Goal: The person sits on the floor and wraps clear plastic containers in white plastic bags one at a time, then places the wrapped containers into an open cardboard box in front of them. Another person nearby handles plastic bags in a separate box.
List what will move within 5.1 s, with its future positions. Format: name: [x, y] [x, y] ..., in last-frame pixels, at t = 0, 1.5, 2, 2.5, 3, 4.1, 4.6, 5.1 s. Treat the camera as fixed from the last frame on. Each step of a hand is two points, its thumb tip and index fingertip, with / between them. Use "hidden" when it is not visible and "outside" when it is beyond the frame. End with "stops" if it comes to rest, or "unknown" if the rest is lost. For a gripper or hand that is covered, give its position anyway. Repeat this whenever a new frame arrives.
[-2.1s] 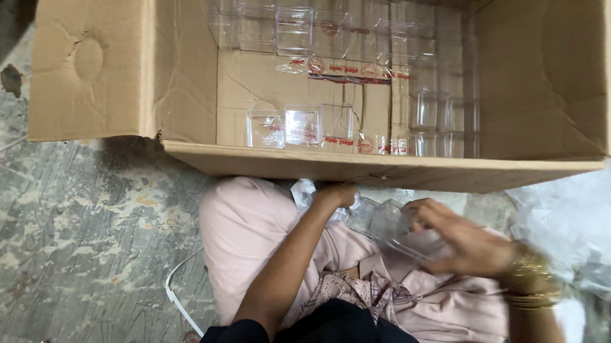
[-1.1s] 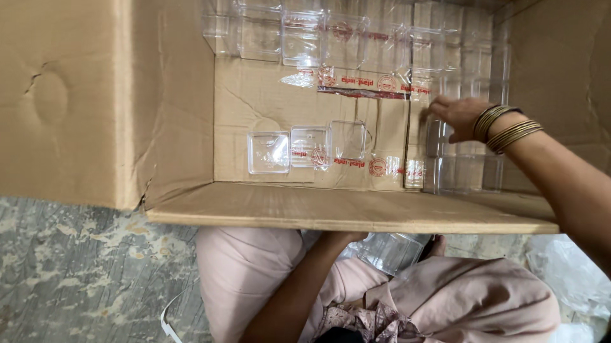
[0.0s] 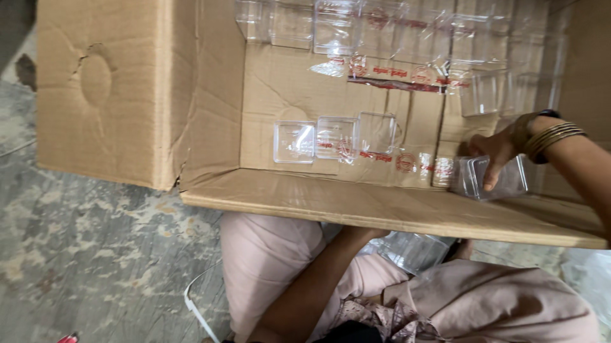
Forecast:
bunch of thin plastic bags: hidden [335, 217] [335, 212] [335, 207] [337, 209] hidden [327, 212] [318, 279]
stack of clear plastic containers: [412, 251] [412, 251] [412, 251] [430, 266] [437, 268] stops
clear plastic container: [482, 177] [448, 280] [448, 280] hidden hidden hidden hidden hidden
clear plastic container: [482, 93] [482, 93] [472, 97] [476, 291] [482, 304] [482, 304] [482, 304] hidden
clear plastic container: [376, 133] [376, 133] [376, 133] [376, 133] [376, 133] [364, 137] [433, 72] outside
clear plastic container: [335, 138] [335, 138] [335, 138] [335, 138] [335, 138] [335, 138] [411, 59] outside
left hand: [402, 214]/[398, 190] [385, 222]/[414, 215] [385, 210]/[388, 197] [384, 213]/[392, 209] [387, 210]/[395, 195] [408, 216]/[400, 188] [382, 215]/[386, 200] [362, 272]/[375, 251]
right hand: [482, 198]/[460, 156] [523, 130]/[523, 123] [455, 108]/[485, 60] [476, 329]/[489, 284] [471, 181]/[474, 163] [352, 141]/[355, 109] [405, 112]/[435, 61] outside

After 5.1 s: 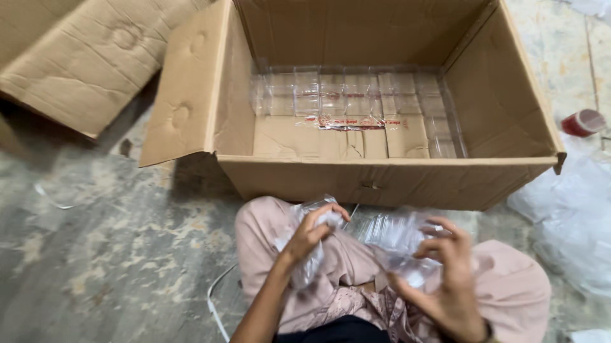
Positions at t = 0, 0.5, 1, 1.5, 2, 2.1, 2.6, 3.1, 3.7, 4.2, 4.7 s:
bunch of thin plastic bags: [307, 243] [336, 302] [354, 294] [349, 300] [346, 298] [343, 289] [341, 291] [344, 287] [358, 282] [372, 291] [373, 284]
clear plastic container: [412, 262] [380, 303] [389, 320] [437, 248] [396, 270] [399, 266] [400, 260] [403, 261] [457, 238] [465, 246] [465, 246]
clear plastic container: [406, 243] [364, 278] [383, 276] [373, 267] [370, 255] [367, 254] [375, 252] [381, 253] [453, 238] hidden hidden
left hand: [338, 227]/[349, 219] [339, 288]/[361, 246] [370, 278]/[375, 244] [355, 260]/[373, 244] [344, 266]/[367, 243] [362, 269]/[368, 237] [374, 273]/[375, 236] [381, 280]/[379, 237] [370, 251]/[371, 217] [362, 265]/[369, 241] [373, 247]/[382, 240]
right hand: [391, 271]/[417, 246] [377, 297]/[385, 279] [393, 282]/[398, 253] [414, 245]/[429, 225] [378, 293]/[397, 258] [383, 289]/[406, 243] [377, 292]/[397, 226] [381, 294]/[399, 227] [437, 265]/[470, 220] [428, 274]/[456, 247] [393, 281]/[406, 274]

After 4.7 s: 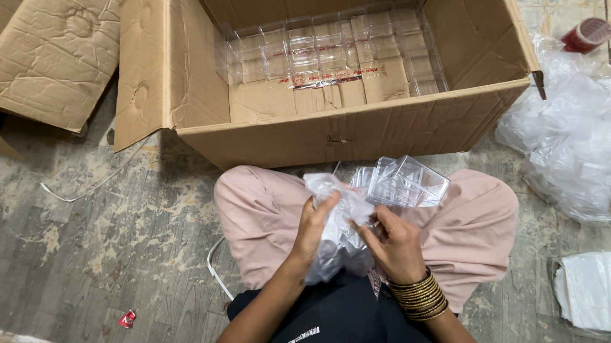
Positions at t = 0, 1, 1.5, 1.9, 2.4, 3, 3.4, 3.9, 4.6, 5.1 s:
bunch of thin plastic bags: [339, 229] [347, 232] [351, 241] [364, 222] [356, 218] [341, 226] [342, 206] [336, 198] [349, 210] [351, 211]
thin white plastic bag: hidden hidden [372, 232] [403, 236] [385, 204] [376, 242] [526, 184] [511, 173] [516, 180] [516, 180]
left hand: [335, 194]/[346, 188] [359, 205]/[358, 199] [355, 210]/[364, 209] [385, 212]/[388, 203] [372, 170]/[379, 172] [378, 190]/[384, 191] [337, 202]/[346, 190] [342, 181]/[345, 178] [354, 184]/[366, 188] [370, 195]/[369, 186]
right hand: [360, 224]/[372, 217] [379, 213]/[377, 212] [395, 214]/[391, 215] [454, 215]/[457, 191] [417, 185]/[408, 165] [410, 219]/[406, 212] [583, 194]/[576, 199] [554, 159]/[550, 161] [383, 201]/[386, 197] [391, 202]/[388, 198]

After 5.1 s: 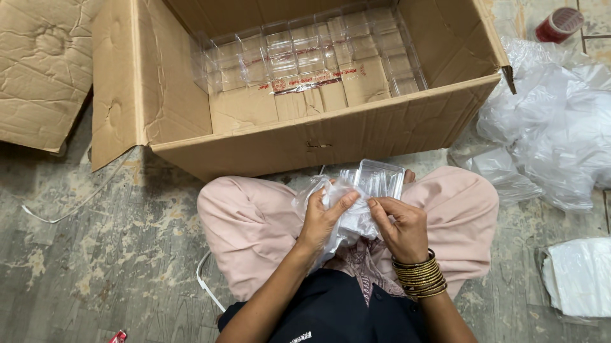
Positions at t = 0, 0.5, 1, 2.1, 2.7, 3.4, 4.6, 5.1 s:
bunch of thin plastic bags: [336, 214] [337, 213] [335, 258] [334, 212] [352, 224] [354, 213] [339, 235] [346, 203]
thin white plastic bag: hidden [354, 213] [389, 235] [361, 209] [438, 205] hidden hidden hidden
thin white plastic bag: hidden hidden hidden hidden hidden hidden [376, 216] [361, 215]
left hand: [353, 197]/[352, 189] [356, 198]/[355, 195] [362, 226]/[367, 222] [359, 176]/[357, 176] [362, 203]/[368, 193] [354, 200]/[359, 187] [358, 212]/[361, 198] [359, 181]/[349, 156]
right hand: [374, 203]/[371, 200] [369, 205]/[369, 202] [418, 201]/[409, 197] [387, 193]/[380, 179] [512, 199]/[497, 198] [435, 194]/[437, 177] [402, 210]/[399, 191] [388, 192]/[385, 178]

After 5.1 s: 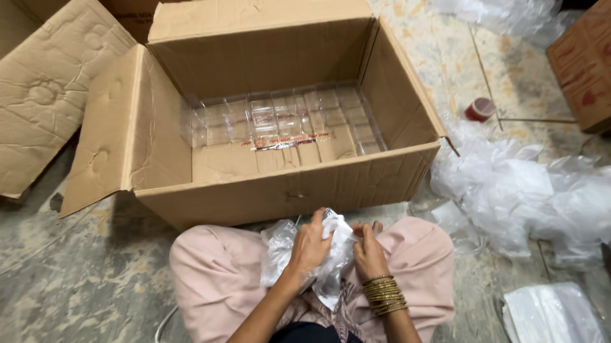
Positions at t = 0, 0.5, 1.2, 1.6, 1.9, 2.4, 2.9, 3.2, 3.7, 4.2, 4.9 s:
bunch of thin plastic bags: [320, 252] [296, 259] [292, 279] [289, 272] [305, 264] [315, 260] [311, 261] [304, 268] [318, 273] [312, 265] [313, 264]
thin white plastic bag: [334, 262] [318, 264] [324, 269] [403, 246] [463, 206] [458, 227] stops
thin white plastic bag: hidden hidden hidden hidden hidden hidden hidden hidden [343, 263] [328, 255] [329, 254]
left hand: [332, 231]/[323, 207] [308, 218]/[311, 218] [316, 230]/[317, 229] [313, 231]/[319, 239] [313, 245]/[322, 231] [326, 244]/[329, 227] [324, 232]/[327, 231] [322, 240]/[326, 234] [325, 245]/[334, 242] [321, 235]/[324, 231] [320, 232]/[321, 239]
right hand: [358, 242]/[356, 229] [339, 239]/[337, 236] [344, 243]/[338, 231] [441, 227]/[441, 221] [487, 207]/[497, 200] [343, 246]/[347, 228] [338, 235]/[341, 232] [345, 232]/[341, 237] [356, 232]/[350, 239] [339, 236]/[335, 235] [345, 240]/[341, 238]

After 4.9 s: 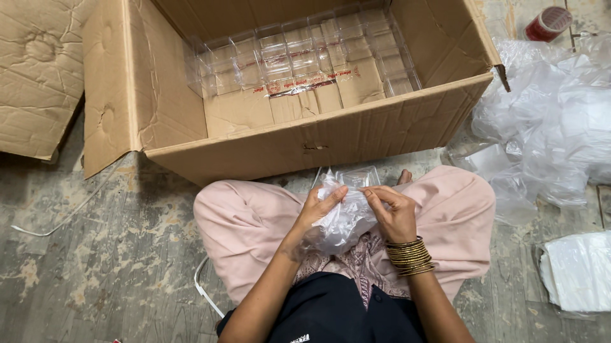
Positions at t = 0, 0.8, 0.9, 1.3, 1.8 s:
bunch of thin plastic bags: [339, 219] [312, 204] [309, 203] [304, 209] [304, 205]
thin white plastic bag: [355, 210] [354, 201] [351, 199] [337, 204] [336, 202]
left hand: [345, 187]/[347, 194] [348, 191]/[344, 162] [343, 188]/[336, 161] [335, 177]/[332, 162] [333, 168]/[334, 168]
right hand: [373, 194]/[368, 192] [375, 192]/[378, 176] [371, 189]/[372, 171] [359, 195]/[362, 178] [356, 186]/[353, 165]

